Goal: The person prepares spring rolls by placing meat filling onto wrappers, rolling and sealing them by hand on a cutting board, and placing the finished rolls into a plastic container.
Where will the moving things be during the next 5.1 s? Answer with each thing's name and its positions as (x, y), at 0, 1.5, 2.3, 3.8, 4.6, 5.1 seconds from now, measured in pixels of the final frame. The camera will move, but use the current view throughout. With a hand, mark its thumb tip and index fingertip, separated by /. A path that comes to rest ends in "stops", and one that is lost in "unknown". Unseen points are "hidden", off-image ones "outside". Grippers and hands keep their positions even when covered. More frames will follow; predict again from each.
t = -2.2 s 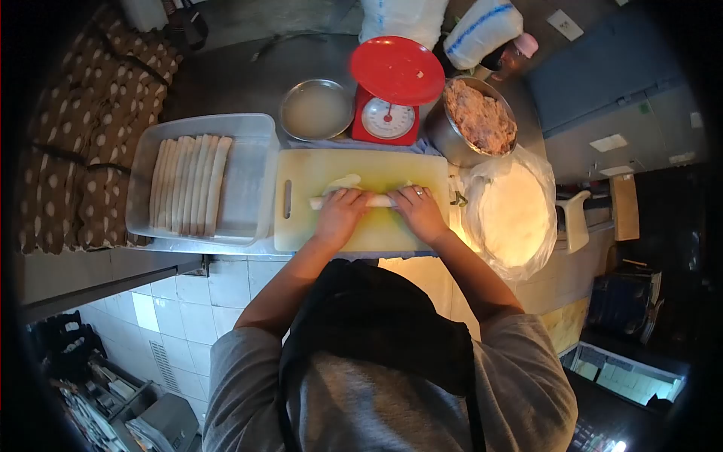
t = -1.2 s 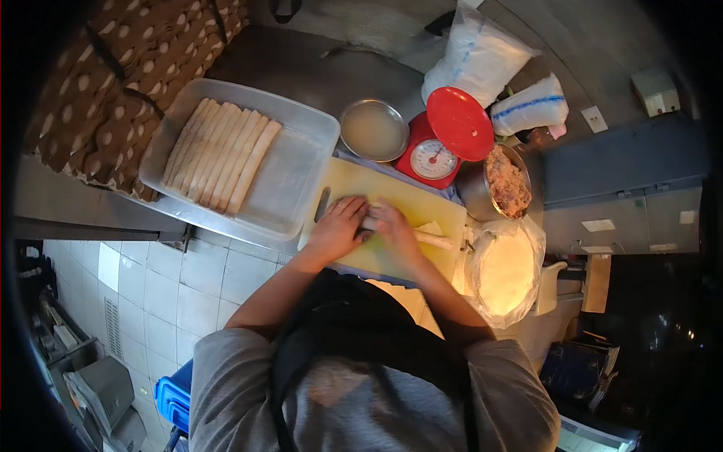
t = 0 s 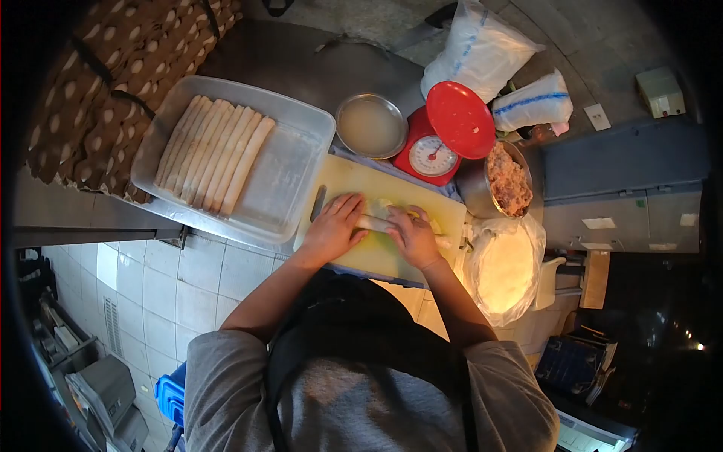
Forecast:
long spring roll: (390, 227) (403, 231) (403, 233) (398, 233) (403, 233) (408, 229)
left hand: (364, 233)/(361, 202) (383, 246)/(396, 223) (399, 243)/(408, 235) (396, 248)/(404, 239) (397, 244)/(407, 235) (399, 233)/(408, 224)
right hand: (387, 230)/(390, 211) (423, 248)/(433, 226) (420, 243)/(427, 220) (413, 201)/(427, 169) (440, 250)/(450, 227) (435, 248)/(435, 232)

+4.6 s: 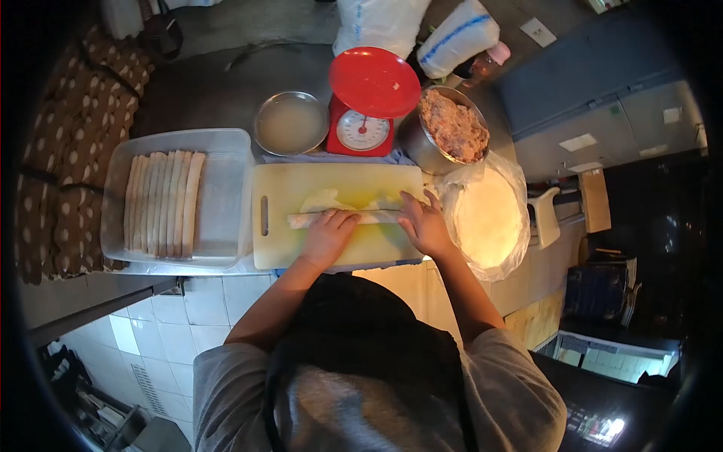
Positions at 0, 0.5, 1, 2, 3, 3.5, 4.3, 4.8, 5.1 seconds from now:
long spring roll: (352, 217) (357, 211) (356, 204) (352, 217) (345, 236) (351, 234) (359, 236) (363, 245) (361, 233)
left hand: (351, 229)/(357, 218) (349, 219)/(356, 206) (336, 216)/(341, 199) (331, 188)/(329, 183) (380, 230)/(353, 240) (374, 229)/(360, 227) (393, 242)/(371, 240) (392, 253)/(372, 255) (398, 246)/(379, 244)
right hand: (398, 222)/(402, 195) (392, 221)/(386, 206) (385, 215)/(380, 198) (370, 224)/(370, 206) (382, 299)/(380, 248) (369, 281)/(360, 229) (399, 294)/(369, 236) (385, 300)/(362, 246) (445, 273)/(393, 239)

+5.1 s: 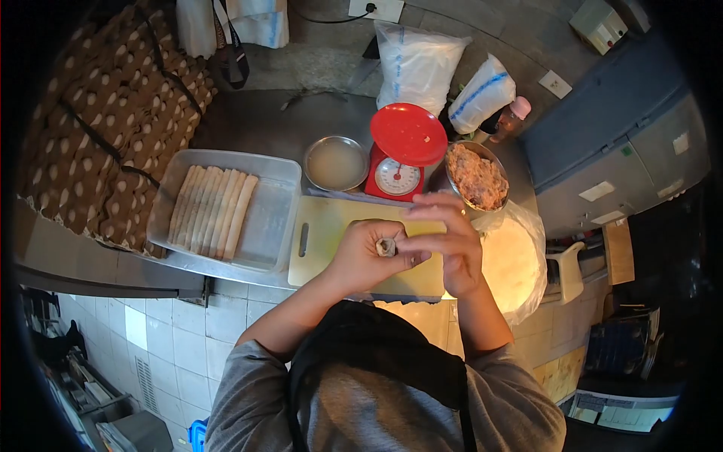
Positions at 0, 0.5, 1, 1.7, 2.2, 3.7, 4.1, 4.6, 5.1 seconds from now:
long spring roll: (385, 247) (388, 248) (364, 236) (389, 237) (400, 249) (405, 287) (408, 283) (411, 285) (407, 256)
left hand: (413, 260)/(398, 258) (414, 249)/(386, 251) (321, 185)/(328, 183) (410, 248)/(402, 243) (418, 257)/(406, 250) (434, 307)/(421, 299) (427, 316)/(407, 303) (423, 321)/(408, 303) (434, 279)/(421, 264)
right hand: (442, 268)/(407, 246) (391, 275)/(389, 248) (391, 264)/(388, 240) (386, 280)/(393, 247) (399, 278)/(401, 250) (427, 310)/(411, 278) (478, 265)/(412, 274) (469, 262)/(412, 277) (458, 286)/(434, 252)

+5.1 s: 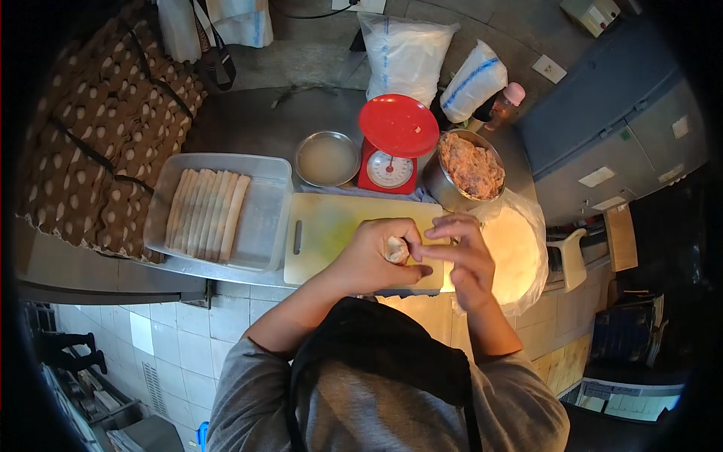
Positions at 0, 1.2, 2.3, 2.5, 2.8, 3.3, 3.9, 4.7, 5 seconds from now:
long spring roll: (395, 251) (386, 227) (382, 244) (381, 247) (379, 248) (371, 246) (238, 197) (242, 221) (242, 220)
left hand: (424, 274)/(410, 259) (413, 217)/(396, 211) (324, 229)/(320, 216) (334, 243)/(327, 225) (344, 242)/(342, 223) (342, 242)/(327, 207) (181, 222)/(170, 198) (248, 199)/(251, 195) (246, 200)/(252, 193)
right hand: (448, 282)/(422, 246) (376, 258)/(382, 228) (396, 257)/(392, 235) (402, 264)/(400, 247) (401, 266)/(398, 249) (383, 259)/(378, 243) (229, 201)/(236, 189) (233, 241)/(245, 231) (234, 241)/(243, 231)

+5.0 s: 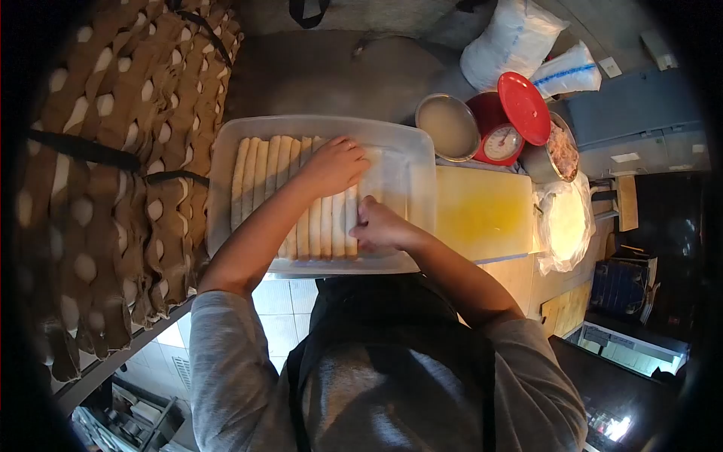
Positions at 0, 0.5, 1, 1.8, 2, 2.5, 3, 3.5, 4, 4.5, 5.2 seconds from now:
thin round spring roll wrapper: hidden hidden (576, 219) (572, 216) (595, 227) (561, 222) (490, 213) (479, 213) stops
left hand: (358, 176)/(363, 166) (371, 213)/(387, 177) (407, 159)/(412, 128) (569, 233)/(571, 228) (563, 239)/(564, 230) (520, 203)/(514, 202) (479, 201)/(473, 175) (456, 231)/(454, 208) (452, 228)/(452, 211) (454, 218)/(446, 203) (532, 212)/(528, 188)
right hand: (353, 230)/(359, 215) (498, 210)/(500, 194) (571, 235)/(573, 230) (571, 226)/(568, 226) (617, 228)/(612, 228) (611, 210)/(606, 210) (517, 234)/(529, 209) (522, 197)/(518, 189) (574, 180)/(578, 169) (559, 170)/(558, 163) (560, 140)/(555, 135)

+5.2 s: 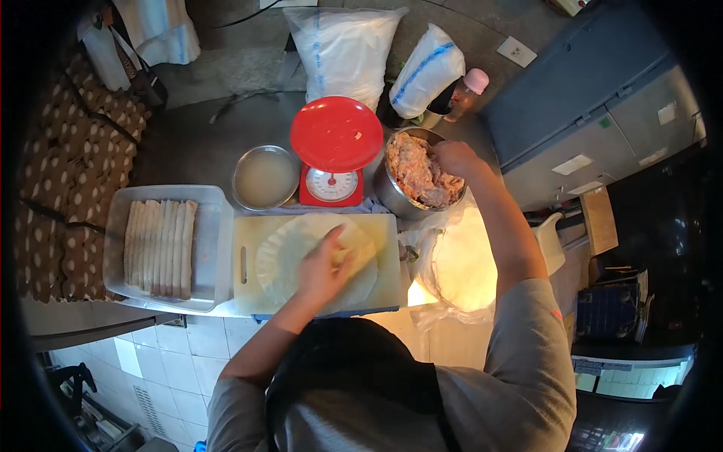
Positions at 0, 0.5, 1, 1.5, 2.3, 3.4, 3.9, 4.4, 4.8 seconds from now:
portion of meat filling: hidden hidden (447, 200) (448, 150) (333, 134) (330, 130) (314, 231) (317, 266) (316, 266)
left hand: (351, 256)/(337, 227) (397, 177)/(383, 160) (400, 174)/(393, 164) (344, 258)/(330, 230) (284, 314)/(273, 287) (287, 315)/(285, 295) (283, 301)/(276, 273) (305, 275)/(311, 266) (304, 282)/(305, 259)
right hand: (439, 160)/(435, 155) (444, 178)/(442, 171) (448, 226)/(437, 187) (450, 160)/(445, 138) (344, 111)/(344, 105) (328, 149)/(324, 112) (317, 249)/(302, 223) (329, 276)/(322, 270) (341, 278)/(338, 263)

